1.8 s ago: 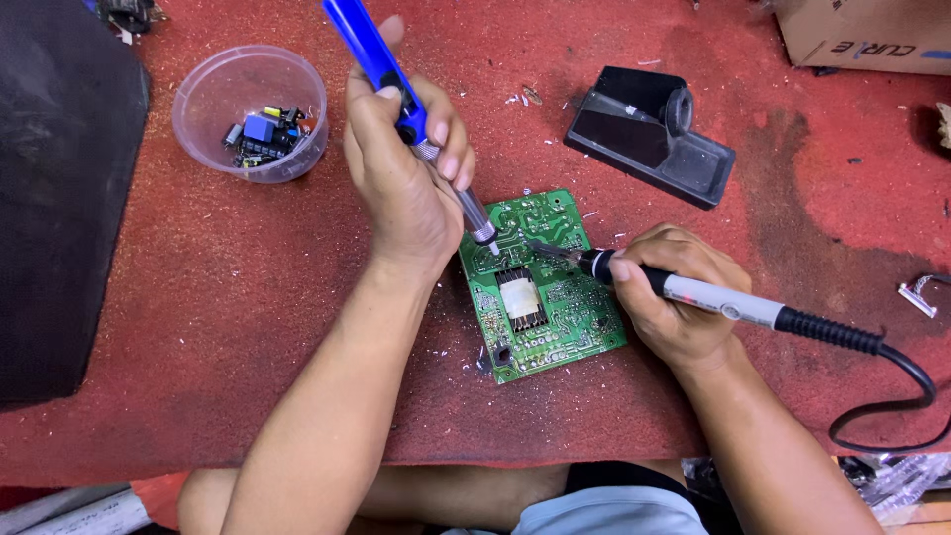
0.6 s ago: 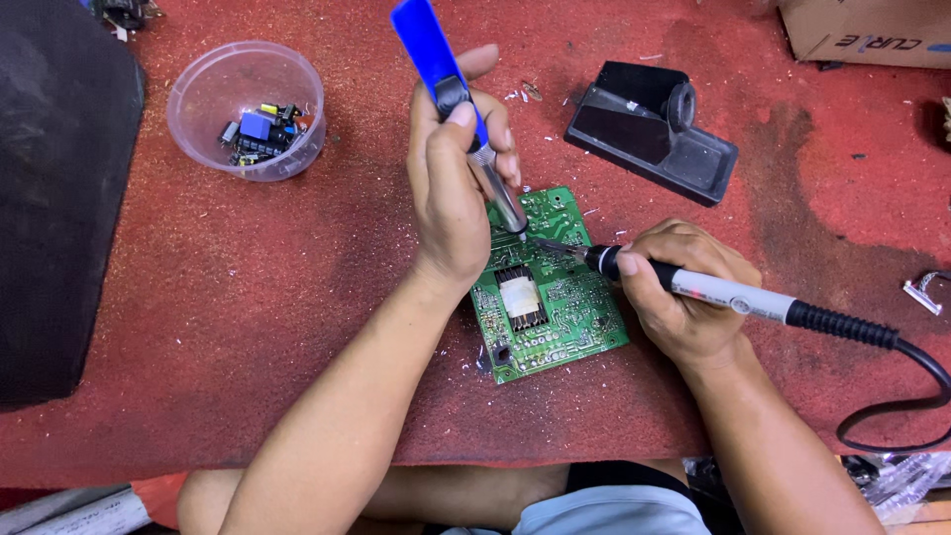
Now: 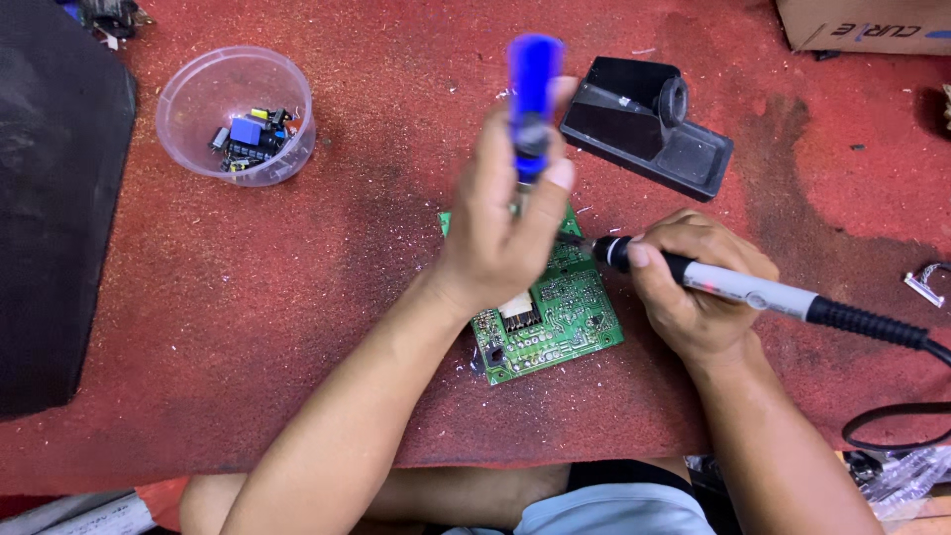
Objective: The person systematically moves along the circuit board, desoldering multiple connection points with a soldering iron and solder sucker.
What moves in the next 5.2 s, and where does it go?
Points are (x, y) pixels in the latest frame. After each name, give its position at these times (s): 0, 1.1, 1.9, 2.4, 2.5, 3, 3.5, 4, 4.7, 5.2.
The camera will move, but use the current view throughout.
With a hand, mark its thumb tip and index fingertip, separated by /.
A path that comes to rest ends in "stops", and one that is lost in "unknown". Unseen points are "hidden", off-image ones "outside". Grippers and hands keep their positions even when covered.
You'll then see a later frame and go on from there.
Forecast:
blue and silver solder sucker: (529, 146) (433, 118) (423, 124) (399, 132) (398, 126) (442, 132) (463, 140) (521, 124) (367, 130) (407, 120)
grey and black soldering iron: (718, 282) (698, 283) (684, 281) (683, 281) (683, 281) (686, 282) (693, 282) (702, 275) (687, 277) (683, 278)
left hand: (561, 165)/(559, 88) (434, 80)/(454, 42) (367, 90)/(469, 104) (348, 95)/(434, 83) (369, 91)/(385, 33) (427, 111)/(430, 48) (451, 122)/(477, 72) (546, 135)/(530, 68) (266, 57)/(397, 144) (385, 76)/(347, 10)
right hand: (634, 241)/(647, 257) (615, 248)/(626, 255) (601, 248)/(612, 256) (603, 249)/(615, 256) (602, 249)/(615, 256) (605, 250)/(616, 255) (608, 249)/(618, 255) (619, 242)/(628, 250) (604, 245)/(617, 255) (602, 246)/(613, 254)

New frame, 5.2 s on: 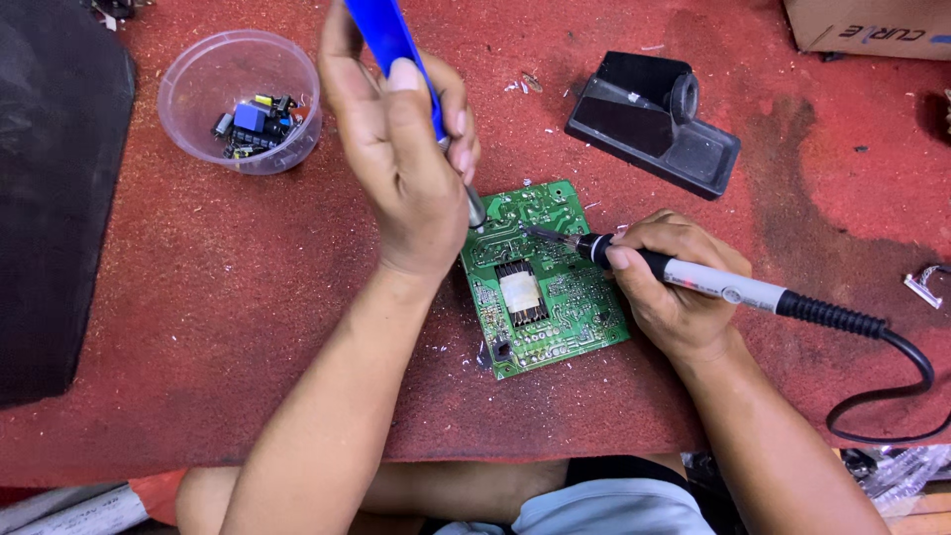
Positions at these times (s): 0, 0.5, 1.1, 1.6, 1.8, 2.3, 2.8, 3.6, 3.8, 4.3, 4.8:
blue and silver solder sucker: (423, 111) (463, 110) (470, 113) (456, 114) (451, 111) (450, 112) (451, 112) (454, 113) stops
grey and black soldering iron: (695, 278) (699, 279) (699, 279) (718, 214) (713, 196) (711, 194) (707, 189) (708, 192) stops
left hand: (404, 66)/outside (452, 84)/(464, 26) (456, 85)/(474, 27) (428, 73)/(451, 27) (419, 68)/(440, 26) (420, 72)/(440, 31) (418, 71)/(441, 35) (423, 71)/(443, 38) stops
right hand: (614, 245)/(624, 253) (616, 247)/(627, 251) (615, 247)/(627, 251) (661, 184)/(655, 205) (671, 166)/(653, 190) (669, 165)/(650, 190) (669, 160)/(647, 186) (668, 165)/(651, 189) (667, 166)/(648, 189) (669, 166)/(651, 191) (670, 168)/(656, 193)

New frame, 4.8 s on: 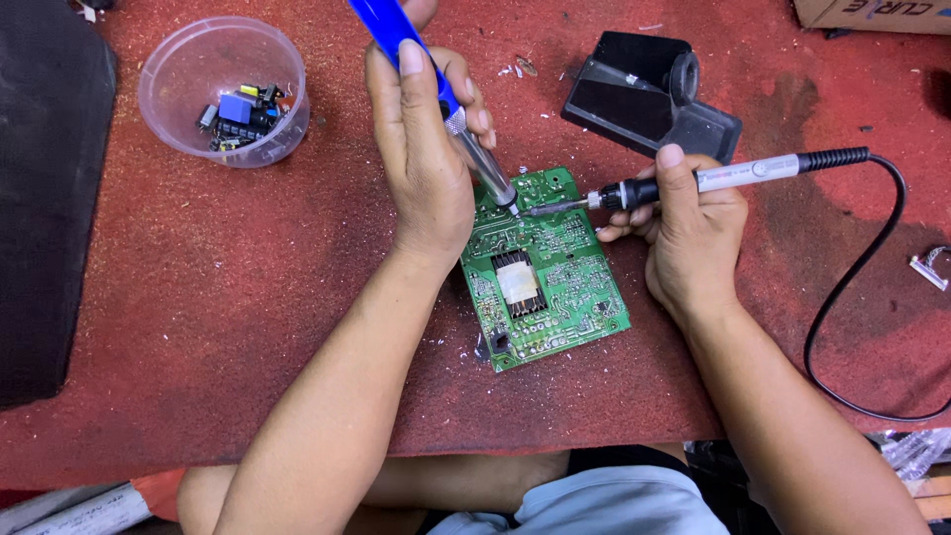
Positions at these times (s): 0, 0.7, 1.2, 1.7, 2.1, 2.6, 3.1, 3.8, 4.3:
blue and silver solder sucker: (444, 100) (449, 102) (448, 102) (447, 103) (449, 102) (453, 106) (521, 110) (412, 83) (371, 100)
grey and black soldering iron: (712, 178) (711, 177) (707, 177) (709, 179) (710, 179) (712, 181) (761, 173) (712, 180) (718, 177)
left hand: (411, 57)/(432, 16) (414, 59)/(435, 18) (415, 61)/(436, 20) (415, 61)/(434, 16) (416, 60)/(436, 19) (422, 63)/(446, 23) (548, 119)/(539, 42) (362, 30)/(410, 1) (289, 22)/(390, 38)
right hand: (666, 152)/(652, 178) (669, 150)/(649, 175) (664, 148)/(645, 174) (667, 151)/(651, 176) (667, 153)/(650, 178) (665, 155)/(647, 183) (728, 133)/(701, 159) (663, 153)/(647, 181) (676, 150)/(655, 173)

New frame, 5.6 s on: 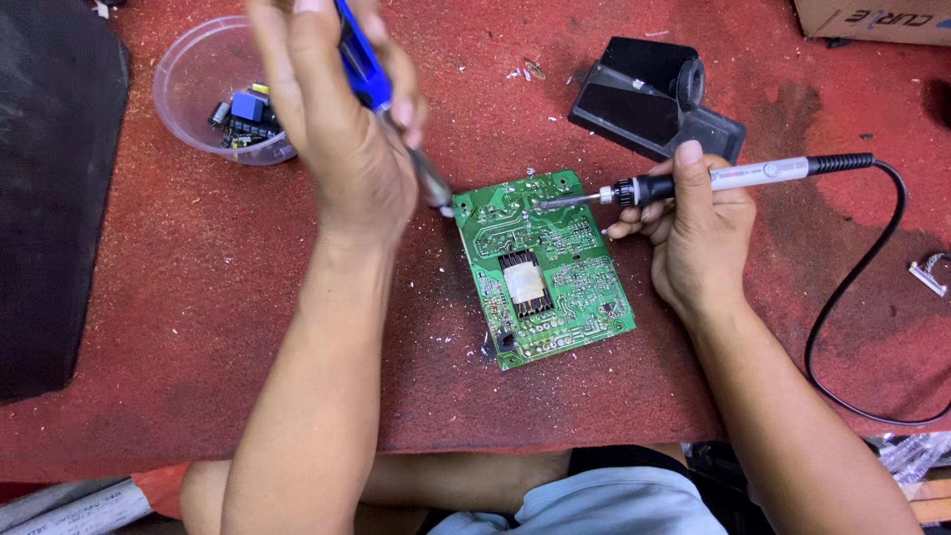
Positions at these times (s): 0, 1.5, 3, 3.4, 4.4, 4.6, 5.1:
blue and silver solder sucker: (374, 89) (395, 80) (443, 99) (443, 98) (458, 103) (504, 94) (538, 98)
grey and black soldering iron: (721, 178) (713, 181) (712, 179) (712, 179) (726, 177) (770, 170) (771, 169)
left hand: (318, 2)/(326, 2) (340, 35)/(419, 23) (399, 51)/(479, 56) (401, 50)/(479, 57) (418, 60)/(496, 64) (514, 85)/(549, 59) (563, 109)/(571, 37)
right hand: (686, 149)/(659, 173) (672, 154)/(652, 180) (671, 152)/(649, 177) (672, 152)/(650, 176) (692, 148)/(666, 173) (748, 133)/(710, 163) (753, 131)/(717, 158)

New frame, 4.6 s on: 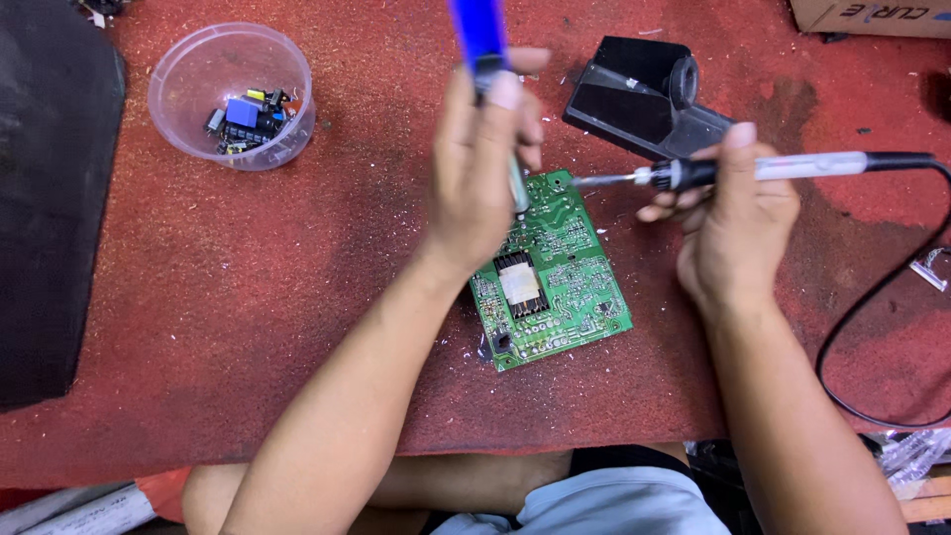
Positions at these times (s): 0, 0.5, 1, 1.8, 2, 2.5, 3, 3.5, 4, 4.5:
blue and silver solder sucker: (493, 98) (529, 101) (485, 90) (466, 98) (469, 97) (472, 98) (477, 102) (478, 103) (483, 106) (518, 102)
grey and black soldering iron: (765, 168) (766, 167) (736, 170) (713, 174) (713, 174) (710, 176) (712, 174) (710, 176) (711, 175) (757, 167)
left hand: (503, 89)/(539, 62) (553, 112)/(560, 39) (506, 75)/(509, 13) (475, 63)/(493, 18) (479, 65)/(500, 22) (483, 64)/(503, 21) (488, 70)/(510, 29) (490, 68)/(511, 30) (495, 73)/(517, 35) (547, 105)/(556, 51)
right hand: (742, 132)/(705, 162) (747, 130)/(711, 157) (704, 138)/(678, 166) (672, 148)/(650, 174) (674, 149)/(650, 174) (668, 152)/(646, 178) (672, 151)/(646, 179) (671, 151)/(647, 178) (672, 150)/(651, 178) (728, 134)/(696, 158)

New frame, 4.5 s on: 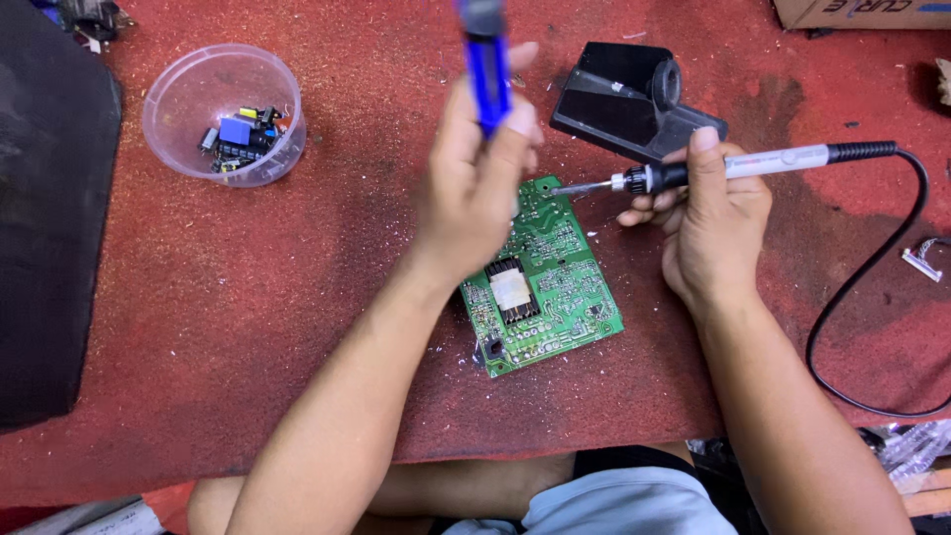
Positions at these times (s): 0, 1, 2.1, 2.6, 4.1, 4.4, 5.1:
blue and silver solder sucker: (493, 113) (385, 116) (443, 117) (460, 121) (316, 103) (403, 114) (480, 191)
grey and black soldering iron: (736, 166) (693, 175) (689, 178) (719, 171) (733, 236) (746, 207) (729, 204)
green and brown circuit board: (532, 276) (532, 276) (532, 276) (532, 276) (577, 178) (584, 169) (574, 177)
left hand: (521, 115)/(528, 62) (355, 66)/(367, 10) (420, 80)/(456, 33) (454, 90)/(482, 45) (321, 37)/(323, 43) (440, 96)/(420, 150) (505, 183)/(493, 163)
right hand: (705, 135)/(677, 159) (652, 152)/(630, 179) (648, 155)/(627, 183) (683, 144)/(659, 170) (669, 177)/(705, 164) (693, 149)/(728, 137) (683, 150)/(720, 146)

